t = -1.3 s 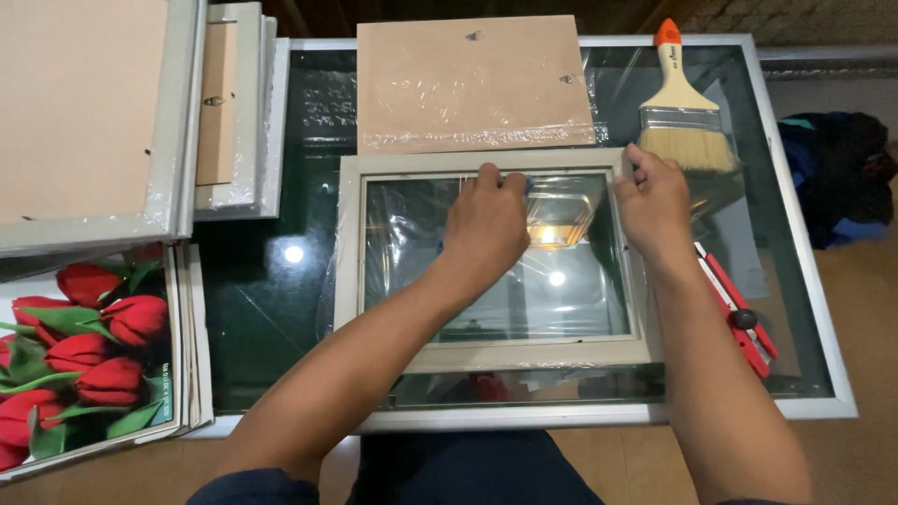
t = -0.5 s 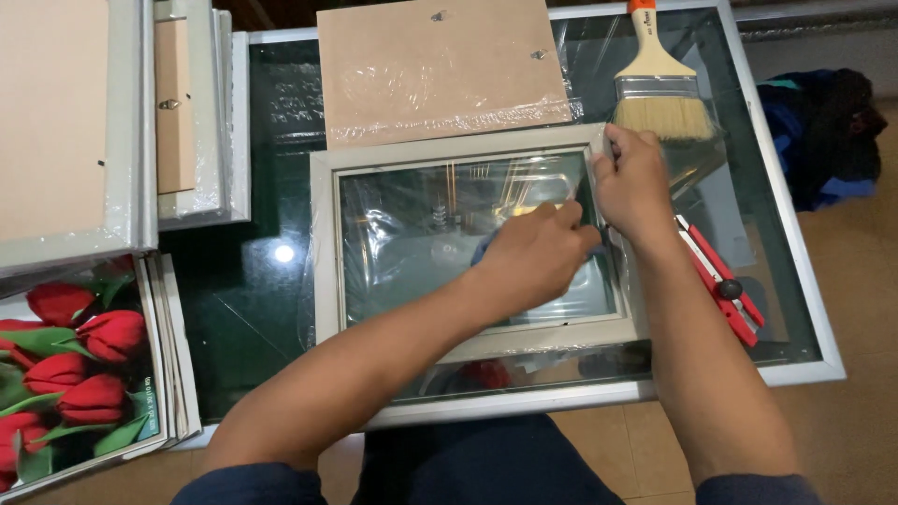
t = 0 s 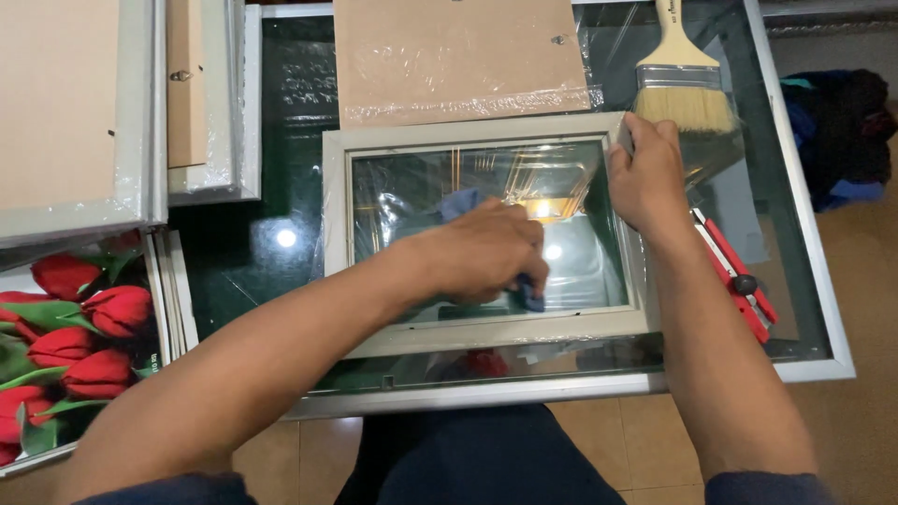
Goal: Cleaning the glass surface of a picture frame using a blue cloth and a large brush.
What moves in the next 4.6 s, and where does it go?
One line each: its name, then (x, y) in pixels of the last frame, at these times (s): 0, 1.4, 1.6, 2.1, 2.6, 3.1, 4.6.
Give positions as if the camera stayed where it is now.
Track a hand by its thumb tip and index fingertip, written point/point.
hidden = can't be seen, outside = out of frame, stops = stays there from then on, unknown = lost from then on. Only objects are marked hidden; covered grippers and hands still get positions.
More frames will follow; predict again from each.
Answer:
blue cloth: (491, 238) (447, 335) (469, 318) (589, 204) (429, 255) (438, 190) (379, 243)
left hand: (512, 289)/(528, 293) (391, 293)/(438, 276) (424, 313)/(475, 300) (339, 262)/(320, 222) (336, 259)/(319, 222) (335, 266)/(322, 233) (425, 372)/(328, 275)
right hand: (619, 146)/(631, 119) (460, 334)/(453, 266) (465, 338)/(468, 265) (581, 218)/(600, 194) (431, 248)/(432, 232) (449, 188)/(461, 180) (380, 267)/(359, 236)

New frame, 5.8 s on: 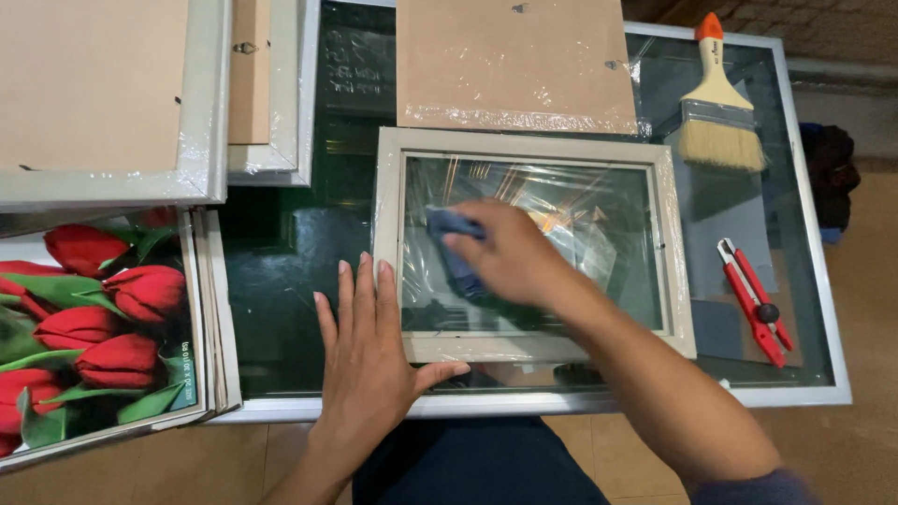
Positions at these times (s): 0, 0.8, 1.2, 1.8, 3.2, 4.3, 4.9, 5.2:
blue cloth: (456, 241) (517, 249) (492, 260) (413, 245) (547, 240) (652, 222) (422, 166) (420, 274)
right hand: (460, 239)/(451, 232) (512, 243)/(511, 204) (501, 279)/(501, 256) (439, 253)/(416, 237) (563, 258)/(540, 222) (630, 227)/(632, 204) (437, 179)/(415, 159) (445, 295)/(411, 271)

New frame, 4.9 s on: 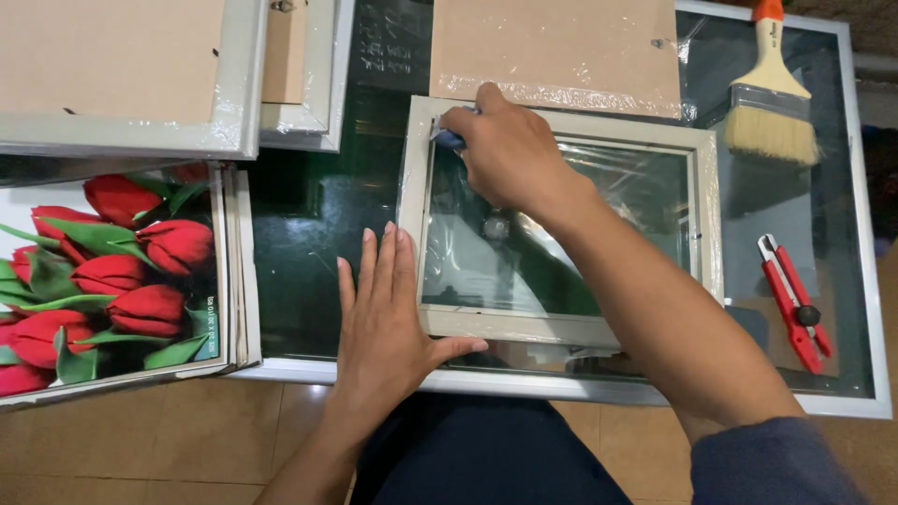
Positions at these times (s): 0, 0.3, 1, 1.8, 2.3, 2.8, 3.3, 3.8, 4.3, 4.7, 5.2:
blue cloth: (449, 137) (440, 247) (616, 153) (623, 246) (560, 233) (461, 212) (671, 192) (535, 198) (463, 196) (685, 168) (446, 177)
right hand: (464, 151)/(442, 130) (464, 269)/(432, 244) (628, 160)/(618, 154) (618, 256)/(613, 231) (556, 228)/(555, 191) (468, 229)/(478, 215) (660, 204)/(676, 191) (531, 187)/(531, 177) (469, 212)/(484, 199) (660, 172)/(673, 165) (440, 190)/(438, 176)

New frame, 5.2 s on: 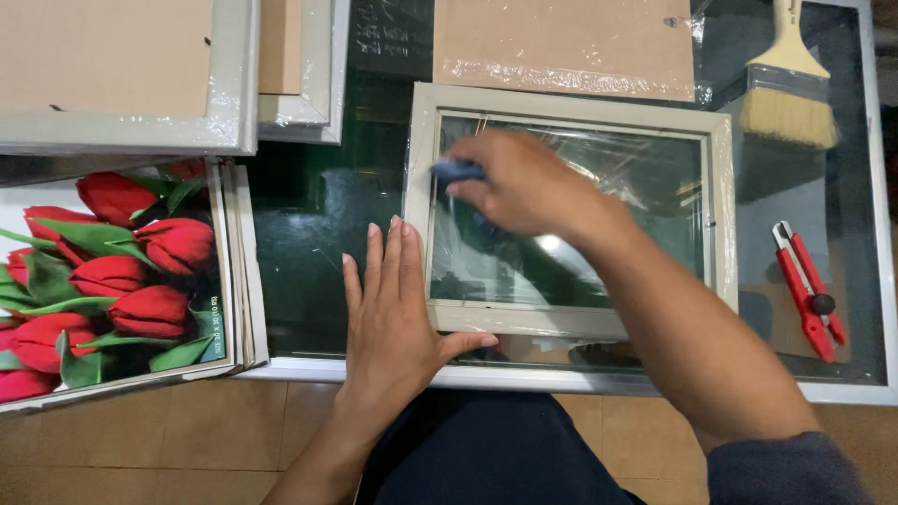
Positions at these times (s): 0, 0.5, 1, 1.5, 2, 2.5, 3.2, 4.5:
blue cloth: (459, 173) (447, 281) (531, 260) (480, 118) (523, 119) (574, 122) (654, 127) (693, 187)
left hand: (498, 343)/(409, 229) (494, 349)/(407, 229) (486, 266)/(519, 219) (480, 144)/(475, 124) (530, 157)/(516, 121) (583, 166)/(577, 121) (646, 172)/(652, 127) (677, 224)/(691, 203)
right hand: (453, 186)/(450, 172) (461, 293)/(434, 261) (526, 263)/(577, 176) (708, 132)/(731, 112) (714, 137)/(720, 106) (732, 137)/(723, 103) (721, 136)/(713, 100) (710, 138)/(715, 103)

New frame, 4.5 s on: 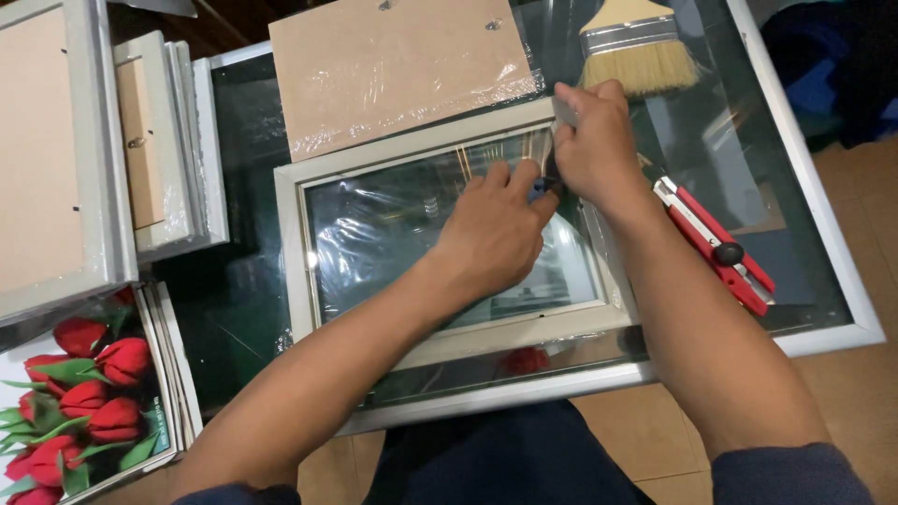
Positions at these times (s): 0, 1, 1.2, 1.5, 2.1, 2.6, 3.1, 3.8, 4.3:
blue cloth: (539, 187) (447, 307) (329, 320) (209, 395) (456, 249) (235, 270) (240, 278) (453, 206) (453, 199)
left hand: (535, 229)/(545, 203) (439, 325)/(468, 327) (344, 342)/(374, 329) (268, 380)/(281, 300) (344, 396)/(234, 310) (344, 389)/(245, 311) (345, 387)/(242, 313) (349, 382)/(261, 306) (359, 381)/(268, 306)
right hand: (565, 123)/(560, 85) (563, 133)/(553, 92) (563, 136)/(553, 95) (452, 231)/(442, 161) (476, 241)/(490, 220) (288, 263)/(279, 234) (309, 275)/(282, 254) (483, 221)/(479, 194) (473, 205)/(483, 164)

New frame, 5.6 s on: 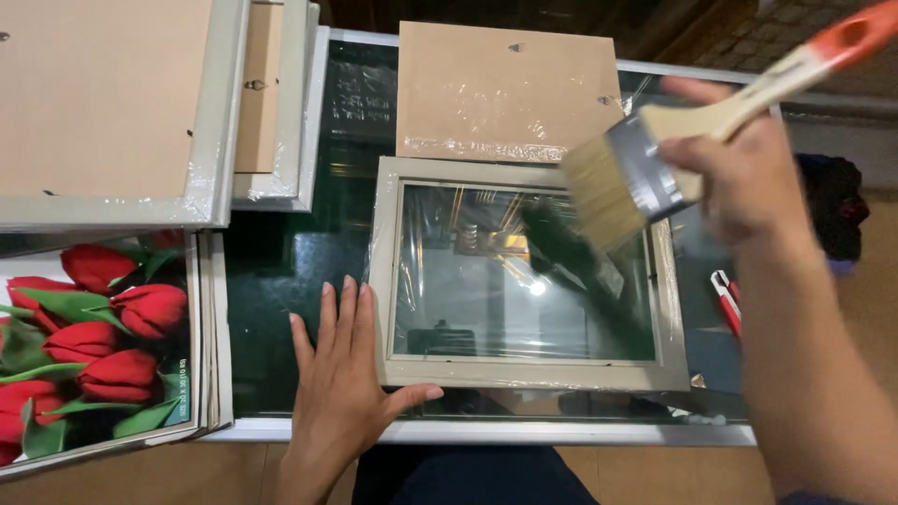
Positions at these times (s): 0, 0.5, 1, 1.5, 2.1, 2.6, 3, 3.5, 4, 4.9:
large paintbrush with orange-tipped handle: (695, 133) (582, 186) (625, 209) (676, 287) (482, 330) (708, 272) (657, 377) (554, 333) (447, 259) (559, 290)
right hand: (656, 154)/(657, 99) (565, 192)/(564, 155) (587, 211)/(594, 165) (642, 289)/(638, 246) (464, 330)/(462, 277) (683, 281)/(688, 243) (651, 386)/(621, 352) (551, 354)/(531, 330) (456, 286)/(421, 257) (538, 302)/(522, 259)

